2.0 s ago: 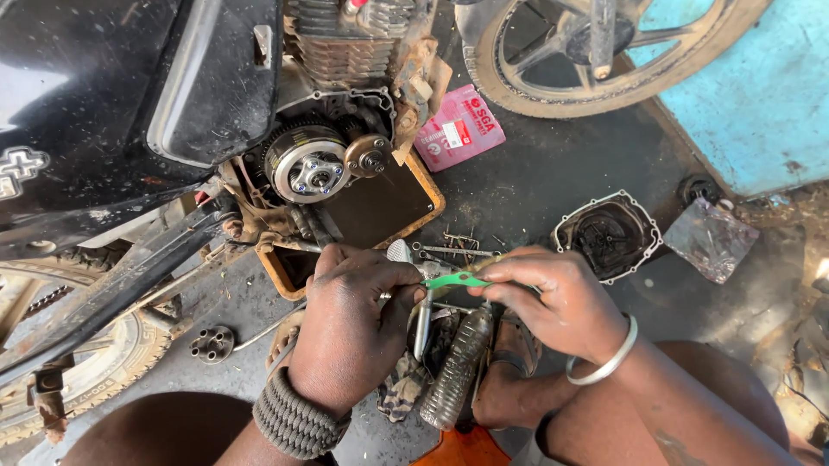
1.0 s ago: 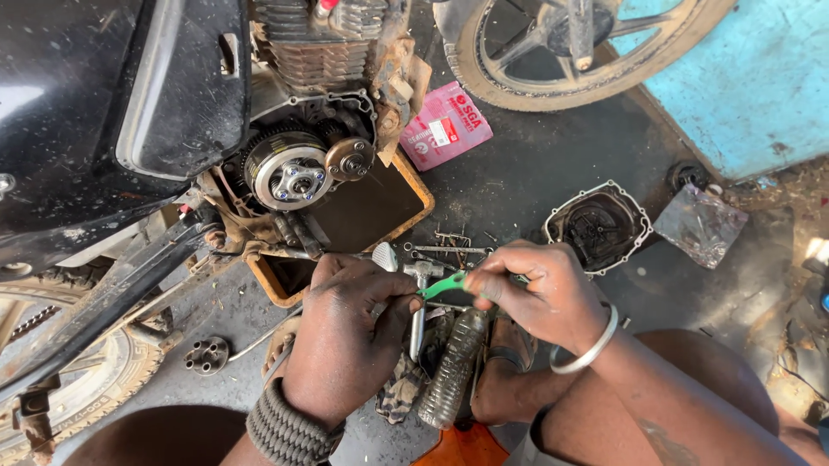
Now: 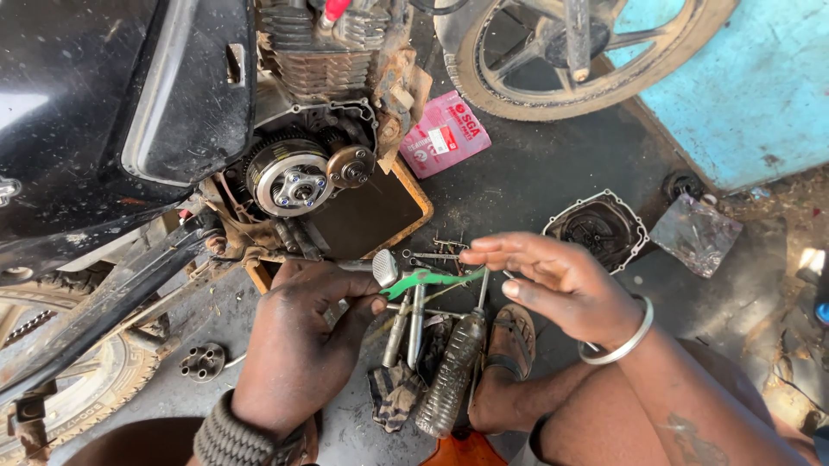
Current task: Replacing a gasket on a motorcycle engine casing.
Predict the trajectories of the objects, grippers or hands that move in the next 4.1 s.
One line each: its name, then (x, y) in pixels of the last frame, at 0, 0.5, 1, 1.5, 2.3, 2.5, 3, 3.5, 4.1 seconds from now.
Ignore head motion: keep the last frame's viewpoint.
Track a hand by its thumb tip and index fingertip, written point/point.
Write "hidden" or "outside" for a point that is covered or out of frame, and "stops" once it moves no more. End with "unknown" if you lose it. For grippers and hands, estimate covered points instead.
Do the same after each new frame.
green gasket with yellow back: (425, 285) (424, 305) (424, 349) (418, 382) (424, 344) (419, 313) (410, 346) (412, 338) (414, 327)
left hand: (373, 307)/(376, 291) (373, 315)/(375, 299) (377, 325)/(380, 305) (385, 332)/(383, 317) (377, 326)/(380, 310) (365, 317)/(367, 302) (368, 354)/(372, 347) (384, 372)/(391, 354) (434, 358)/(424, 289)
right hand: (507, 291)/(480, 253) (476, 331)/(463, 323) (489, 354)/(433, 348) (462, 361)/(449, 352) (458, 321)/(466, 323) (478, 316)/(470, 307) (481, 292)/(483, 288) (456, 287)/(458, 284) (471, 277)/(499, 291)

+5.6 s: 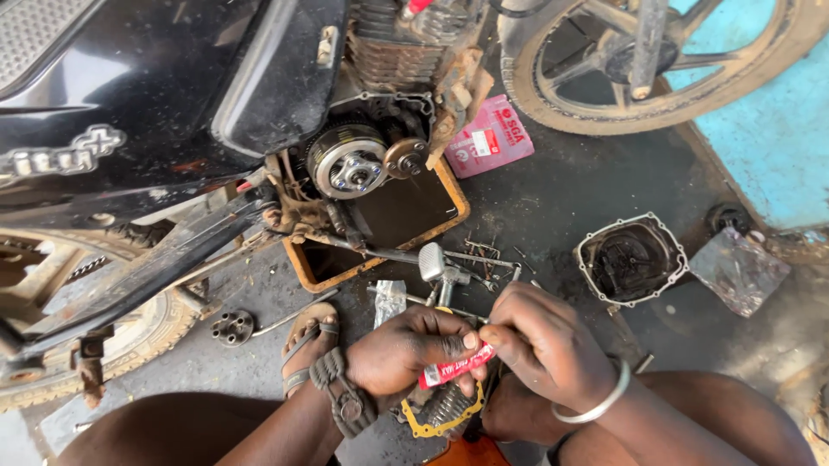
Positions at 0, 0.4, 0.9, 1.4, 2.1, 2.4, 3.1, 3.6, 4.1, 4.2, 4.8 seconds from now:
green gasket with yellow back: (443, 395) (443, 395) (443, 395) (443, 395) (443, 395) (443, 395) (455, 365) (430, 352) (464, 350) (466, 343) (410, 353)
red sealant tube: (456, 366) (452, 359) (447, 324) (445, 313) (466, 330) (486, 319) (535, 300) stops
small white tube cap: hidden (494, 335) (499, 336) (498, 336) (494, 320) (512, 314) hidden hidden hidden hidden hidden
left hand: (474, 340)/(484, 363) (468, 336)/(477, 362) (468, 332)/(473, 335) (467, 319)/(465, 321) (480, 334)/(480, 350) (494, 328)/(493, 326) (498, 350)/(471, 329) (477, 392)/(472, 390) (433, 356)/(435, 342) (423, 347)/(423, 336) (395, 312)/(398, 317)
right hand: (484, 329)/(504, 332) (508, 338)/(512, 334) (504, 349)/(480, 303) (502, 352)/(481, 301) (508, 326)/(499, 285) (521, 320)/(511, 276) (539, 290)/(553, 249) (565, 264)/(578, 229) (553, 327)/(530, 250) (552, 322)/(529, 253) (527, 277)/(511, 284)

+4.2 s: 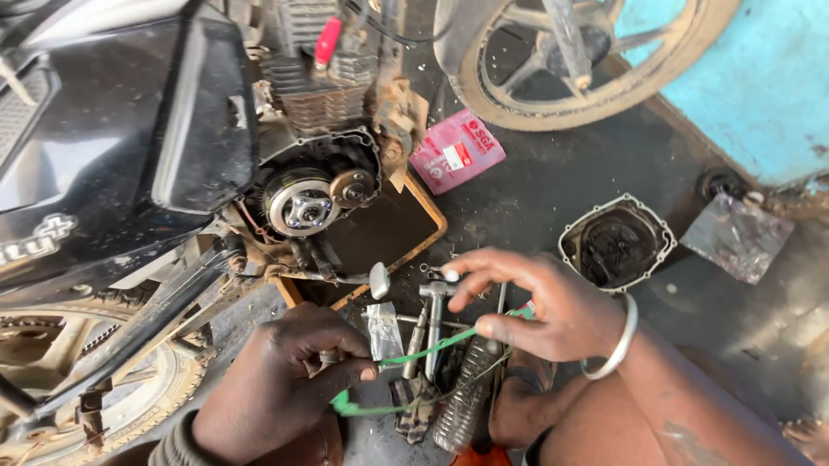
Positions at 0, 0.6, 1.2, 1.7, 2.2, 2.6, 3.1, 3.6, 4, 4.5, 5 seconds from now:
green gasket with yellow back: (421, 360) (372, 379) (375, 380) (388, 384) (393, 336) (390, 368) (393, 346) (391, 333) (386, 340) (382, 341) (406, 350)
left hand: (368, 373)/(367, 363) (341, 344)/(349, 348) (336, 347)/(345, 350) (346, 338)/(348, 337) (363, 335)/(357, 329) (346, 330)/(340, 324) (316, 320)/(315, 316) (294, 311)/(297, 306) (308, 314)/(308, 307) (334, 328)/(330, 323) (344, 338)/(337, 332)
right hand: (481, 328)/(452, 267) (458, 289)/(449, 297) (419, 354)/(428, 330) (402, 350)/(402, 331) (393, 346)/(392, 339) (411, 337)/(411, 332) (438, 312)/(428, 307) (457, 292)/(445, 287) (431, 317)/(419, 304) (415, 329)/(410, 318) (432, 304)/(441, 311)

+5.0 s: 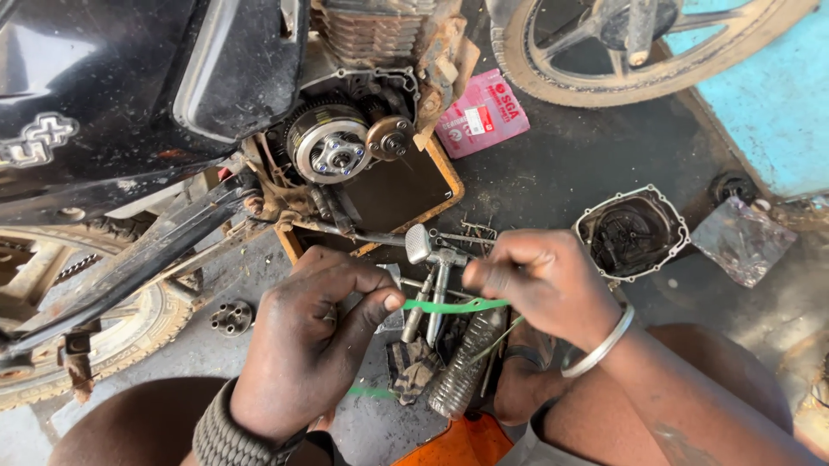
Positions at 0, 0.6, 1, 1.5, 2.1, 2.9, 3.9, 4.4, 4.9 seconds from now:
green gasket with yellow back: (440, 321) (423, 317) (425, 294) (408, 300) (421, 310) (473, 310) (470, 315) (470, 296) (463, 276)
left hand: (394, 300)/(385, 293) (340, 277)/(338, 273) (339, 268)/(335, 264) (360, 290)/(363, 281) (369, 298)/(372, 289) (442, 319)/(450, 299) (410, 291)/(414, 282) (402, 285)/(408, 276) (388, 280)/(393, 274)
right hand: (476, 278)/(482, 286) (499, 291)/(503, 281) (488, 287)/(480, 273) (470, 297)/(465, 277) (467, 324)/(464, 308) (465, 333)/(491, 313) (491, 292)/(513, 288) (501, 286)/(493, 265) (517, 280)/(508, 272)

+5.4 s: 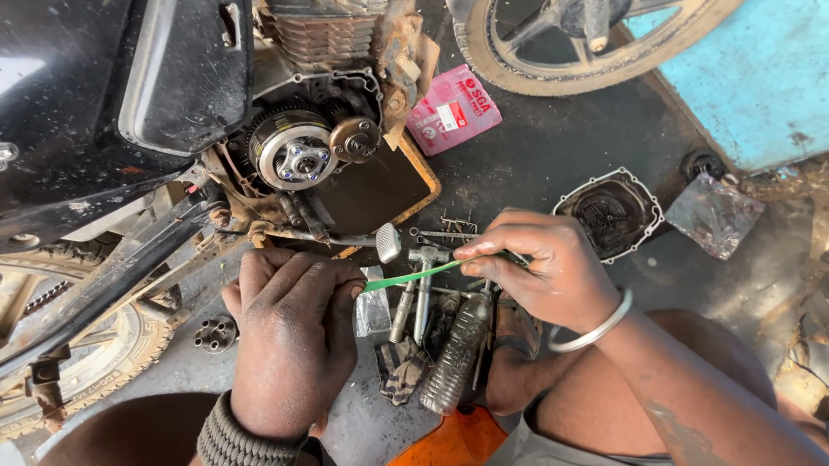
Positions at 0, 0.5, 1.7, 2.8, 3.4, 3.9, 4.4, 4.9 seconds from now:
green gasket with yellow back: (421, 276) (427, 277) (433, 288) (432, 278) (451, 270) (447, 272) (446, 272) (442, 279)
left hand: (353, 288)/(357, 280) (359, 292)/(362, 284) (347, 291)/(350, 280) (417, 297)/(416, 273) (410, 287)/(411, 274) (406, 287)/(405, 273) (399, 285)/(402, 271) (391, 284)/(394, 269)
right hand: (471, 264)/(471, 254) (470, 256)/(478, 257) (480, 269)/(479, 265) (458, 269)/(461, 261) (489, 276)/(471, 260) (472, 275)/(464, 264) (467, 289)/(482, 279) (481, 282)/(491, 275)

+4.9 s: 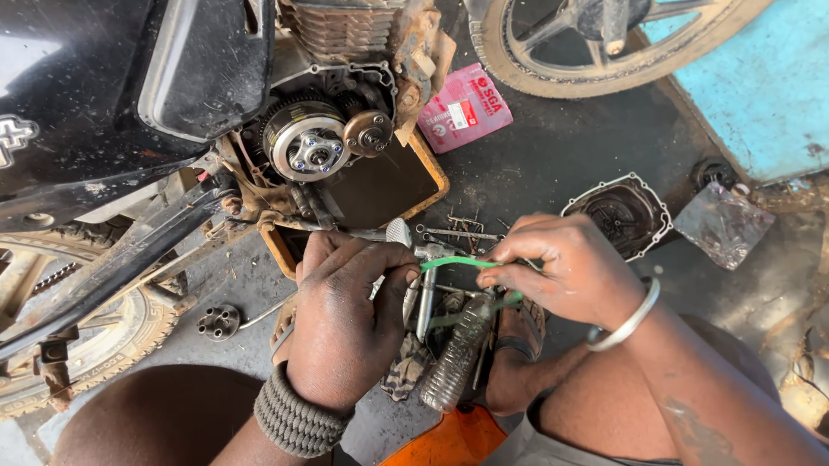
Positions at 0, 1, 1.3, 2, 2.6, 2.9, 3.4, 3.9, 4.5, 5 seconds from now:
green gasket with yellow back: (456, 272) (454, 270) (454, 261) (450, 261) (448, 257) (430, 256) (423, 251) (426, 262) (411, 270) (405, 266)
left hand: (406, 275)/(410, 260) (390, 271)/(393, 257) (375, 263)/(376, 249) (382, 260)/(378, 248) (373, 262)/(373, 249) (353, 245)/(348, 242) (343, 240)/(337, 238) (345, 244)/(339, 241) (332, 248)/(328, 244) (329, 251)/(327, 246)
right hand: (494, 277)/(503, 271) (497, 262)/(502, 255) (510, 252)/(524, 252) (491, 258)/(481, 249) (508, 269)/(481, 242) (518, 248)/(506, 242) (512, 251)/(497, 230) (506, 240)/(493, 224) (548, 212)/(550, 220) (487, 254)/(487, 211)

